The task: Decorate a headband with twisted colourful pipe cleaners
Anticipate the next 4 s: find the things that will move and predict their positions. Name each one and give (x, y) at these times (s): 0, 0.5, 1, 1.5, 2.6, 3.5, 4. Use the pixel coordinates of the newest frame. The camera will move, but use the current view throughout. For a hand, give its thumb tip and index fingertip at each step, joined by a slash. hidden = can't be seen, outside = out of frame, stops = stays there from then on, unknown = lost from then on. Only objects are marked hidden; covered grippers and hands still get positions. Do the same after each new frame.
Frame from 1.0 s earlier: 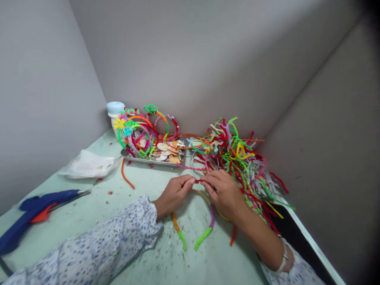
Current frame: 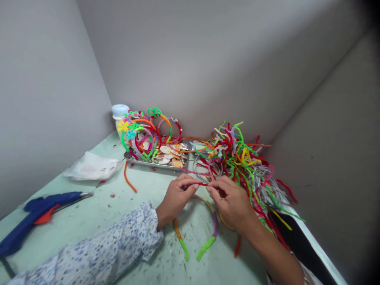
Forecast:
left hand: (199, 185)/(203, 184) (205, 190)/(208, 191) (206, 190)/(207, 190) (207, 191)/(204, 188) (204, 189)/(203, 187) (204, 187)/(203, 188) (202, 184)/(202, 184)

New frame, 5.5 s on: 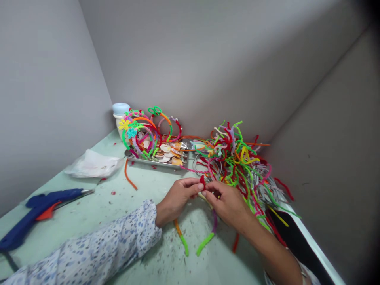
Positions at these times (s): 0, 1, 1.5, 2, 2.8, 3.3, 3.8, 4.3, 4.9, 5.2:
red pipe cleaner: (203, 181) (222, 224) (186, 233) (184, 236) (184, 238) (182, 239) (181, 239) (192, 235) (228, 169) (224, 169)
left hand: (204, 187)/(205, 189) (207, 191)/(208, 193) (205, 189)/(206, 194) (205, 192)/(204, 194) (202, 196)/(201, 196) (200, 194)/(198, 196) (201, 193)/(198, 196) (198, 185)/(198, 186) (202, 187)/(200, 187) (202, 190)/(202, 191)
right hand: (206, 191)/(201, 192) (210, 186)/(205, 185) (208, 186)/(206, 185) (206, 187)/(204, 186) (206, 193)/(201, 190) (204, 188)/(201, 186) (207, 190)/(203, 187) (202, 199)/(194, 193) (208, 189)/(206, 190) (209, 188)/(208, 189)

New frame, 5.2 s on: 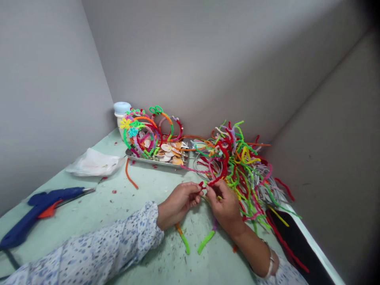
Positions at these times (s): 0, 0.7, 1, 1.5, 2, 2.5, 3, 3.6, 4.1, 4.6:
red pipe cleaner: (225, 169) (184, 180) (182, 207) (180, 206) (182, 193) (182, 194) (183, 210) (182, 211) (182, 212) (186, 216)
left hand: (203, 190)/(203, 190) (203, 189)/(204, 187) (203, 190)/(201, 190) (203, 191)/(202, 193) (205, 188)/(204, 188) (204, 183)/(206, 189) (208, 192)/(205, 191) (207, 188)/(207, 187) (207, 189)/(207, 191) (207, 186)/(211, 189)
right hand: (209, 188)/(208, 189) (208, 191)/(203, 184) (210, 191)/(203, 185) (211, 192)/(206, 190) (210, 191)/(207, 190) (211, 190)/(209, 190) (212, 189)/(210, 187) (210, 186)/(205, 181) stops

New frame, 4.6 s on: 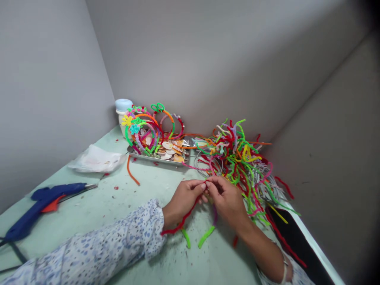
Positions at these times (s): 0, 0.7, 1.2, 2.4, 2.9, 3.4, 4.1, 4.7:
red pipe cleaner: (187, 215) (180, 210) (183, 196) (185, 214) (187, 215) (183, 191) (185, 189) (182, 197)
left hand: (208, 186)/(213, 189) (207, 186)/(208, 189) (208, 190)/(210, 193) (208, 192)/(208, 192) (209, 191)/(206, 196) (208, 196)/(208, 198) (203, 198)/(204, 199) (206, 199)/(203, 204)
right hand: (210, 184)/(206, 183) (210, 188)/(208, 184) (212, 184)/(210, 186) (209, 186)/(207, 190) (211, 191)/(205, 191) (212, 192)/(208, 196) (214, 198)/(201, 196) (213, 198)/(205, 196)

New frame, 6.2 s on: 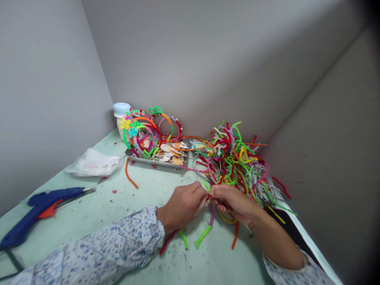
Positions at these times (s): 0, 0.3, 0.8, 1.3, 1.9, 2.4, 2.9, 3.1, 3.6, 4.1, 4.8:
red pipe cleaner: (172, 237) (184, 215) (185, 219) (180, 243) (187, 220) (195, 229) (192, 214) (196, 218) (198, 218) (201, 218) (207, 229)
left hand: (207, 199)/(209, 201) (205, 190)/(205, 194) (206, 193)/(204, 197) (207, 205)/(205, 207) (206, 190)/(204, 195) (206, 198)/(206, 201) (203, 187)/(202, 191) (205, 187)/(204, 192) (205, 188)/(204, 193) (206, 191)/(205, 195) (208, 194)/(206, 197)
right hand: (212, 193)/(214, 200) (215, 191)/(205, 178) (211, 192)/(207, 193) (213, 197)/(217, 204) (213, 189)/(209, 189) (210, 192)/(211, 197) (209, 192)/(205, 188) (209, 189)/(206, 190) (210, 186)/(209, 190) (209, 186)/(208, 191) (215, 190)/(205, 187)

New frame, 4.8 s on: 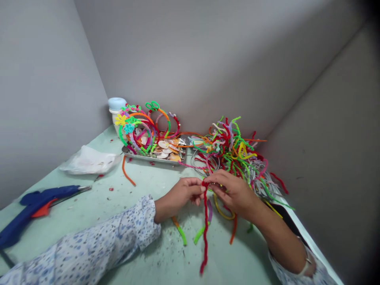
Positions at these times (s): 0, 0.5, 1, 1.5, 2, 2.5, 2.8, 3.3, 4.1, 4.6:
red pipe cleaner: (206, 224) (201, 220) (198, 222) (199, 213) (200, 218) (200, 215) (200, 218) (197, 221) (198, 208) (198, 209)
left hand: (207, 189)/(205, 193) (207, 192)/(202, 196) (202, 194)/(202, 195) (203, 186)/(199, 190) (204, 192)/(202, 195) (205, 189)/(202, 192) (207, 194)/(207, 195) (204, 195)/(204, 201) (201, 182)/(201, 187) (200, 186)/(199, 187)
right hand: (214, 186)/(204, 183) (211, 187)/(207, 188) (211, 190)/(210, 195) (212, 184)/(208, 177) (212, 189)/(210, 194) (213, 182)/(209, 178) (209, 185)/(205, 184) (208, 188)/(209, 195) (202, 188)/(199, 183) (202, 183)/(200, 185)

